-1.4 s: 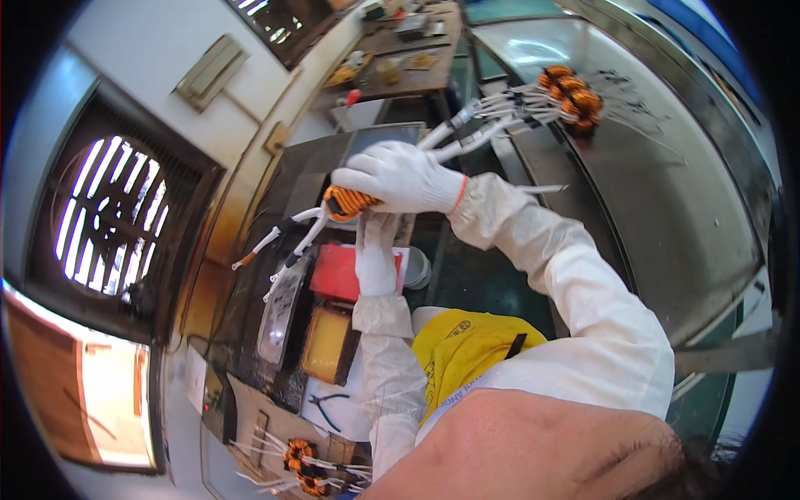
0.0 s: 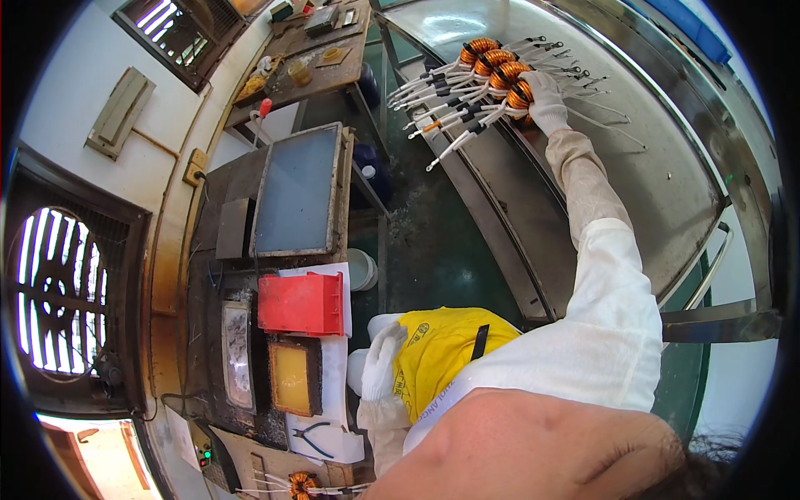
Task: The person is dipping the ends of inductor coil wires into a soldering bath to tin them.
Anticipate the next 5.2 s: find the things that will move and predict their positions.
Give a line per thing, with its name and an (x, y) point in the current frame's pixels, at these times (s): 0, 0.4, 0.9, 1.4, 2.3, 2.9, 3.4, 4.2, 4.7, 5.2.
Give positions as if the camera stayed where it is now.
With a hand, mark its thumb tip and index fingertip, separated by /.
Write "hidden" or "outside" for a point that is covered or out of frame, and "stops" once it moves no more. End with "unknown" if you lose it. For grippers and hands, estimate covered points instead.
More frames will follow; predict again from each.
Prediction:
copper toroidal inductor coil with white leads: (522, 95) (518, 92) (512, 80) (498, 66) (516, 97) (502, 135) stops
left hand: (392, 338)/(397, 328) (386, 352)/(392, 341) (404, 337)/(409, 329) (412, 332)/(419, 323) (379, 351)/(381, 339) (343, 424)/(339, 417) (363, 471)/(356, 484) (355, 472)/(355, 464) (346, 466)/(352, 458) (346, 470)/(350, 462)
right hand: (537, 99)/(524, 78) (515, 108)/(546, 102) (502, 92)/(532, 94) (492, 80)/(523, 82) (501, 86)/(505, 82) (503, 139)/(505, 125) (418, 223)/(415, 215) (410, 419)/(409, 420) (406, 413)/(405, 415) (407, 412)/(406, 414)

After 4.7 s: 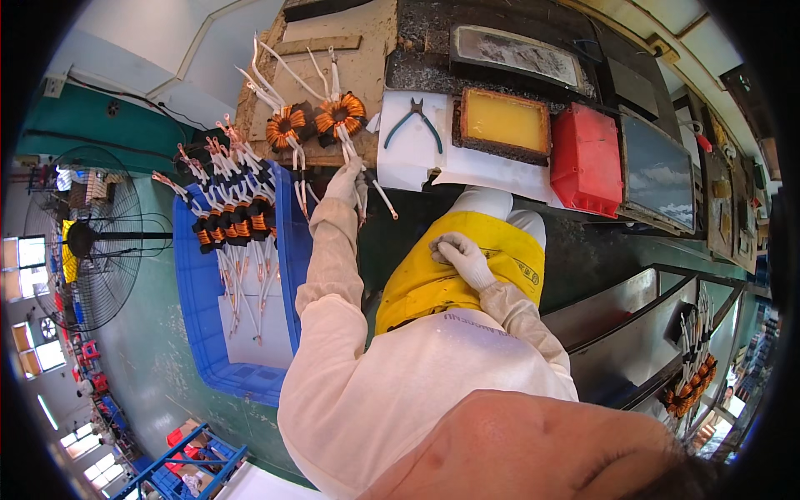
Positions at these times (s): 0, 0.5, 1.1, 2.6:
left hand: (354, 156)/(363, 164) (349, 156)/(360, 162) (349, 165)/(348, 172) (381, 208)/(382, 201)

